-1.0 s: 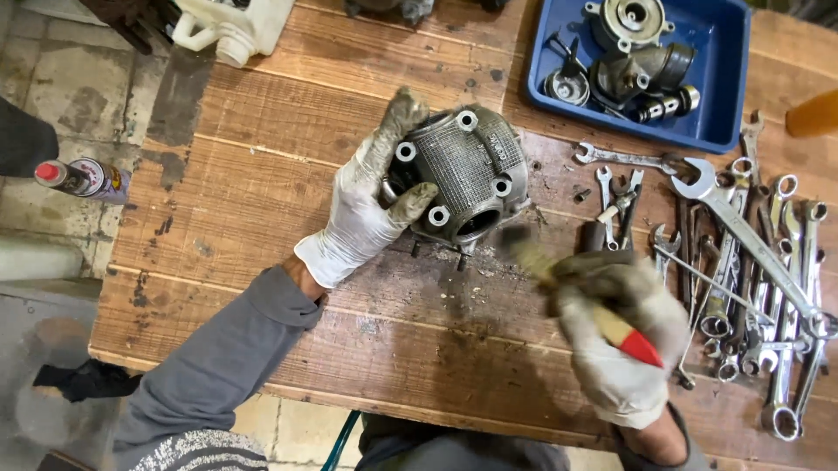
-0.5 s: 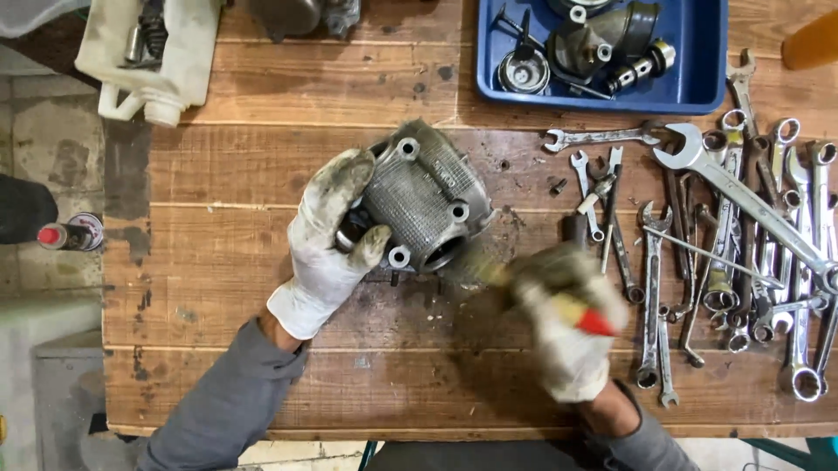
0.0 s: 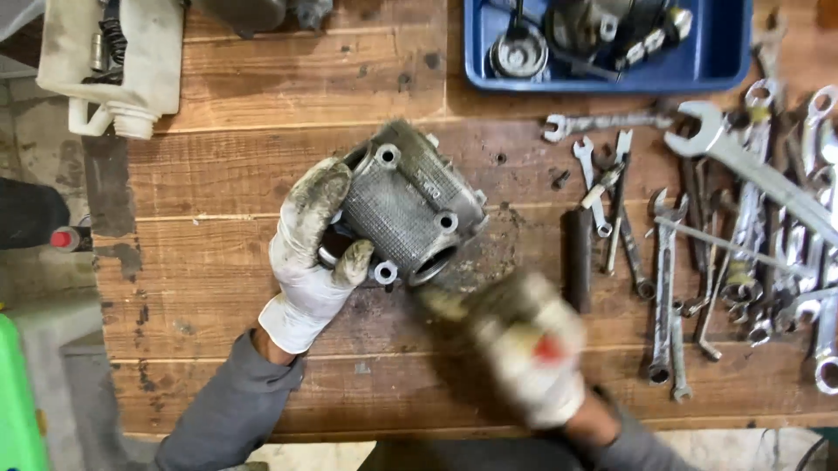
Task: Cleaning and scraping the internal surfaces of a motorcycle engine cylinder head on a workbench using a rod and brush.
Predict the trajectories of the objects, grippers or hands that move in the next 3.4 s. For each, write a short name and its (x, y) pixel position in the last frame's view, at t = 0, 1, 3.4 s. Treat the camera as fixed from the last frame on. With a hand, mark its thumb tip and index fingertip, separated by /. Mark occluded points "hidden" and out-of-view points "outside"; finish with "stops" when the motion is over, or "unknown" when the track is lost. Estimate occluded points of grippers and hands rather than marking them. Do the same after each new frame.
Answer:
wooden brush with red-tipped handle: (487, 323) (506, 284) (569, 290)
right hand: (474, 333)/(490, 345) (520, 290)/(515, 285) (545, 293)/(557, 291)

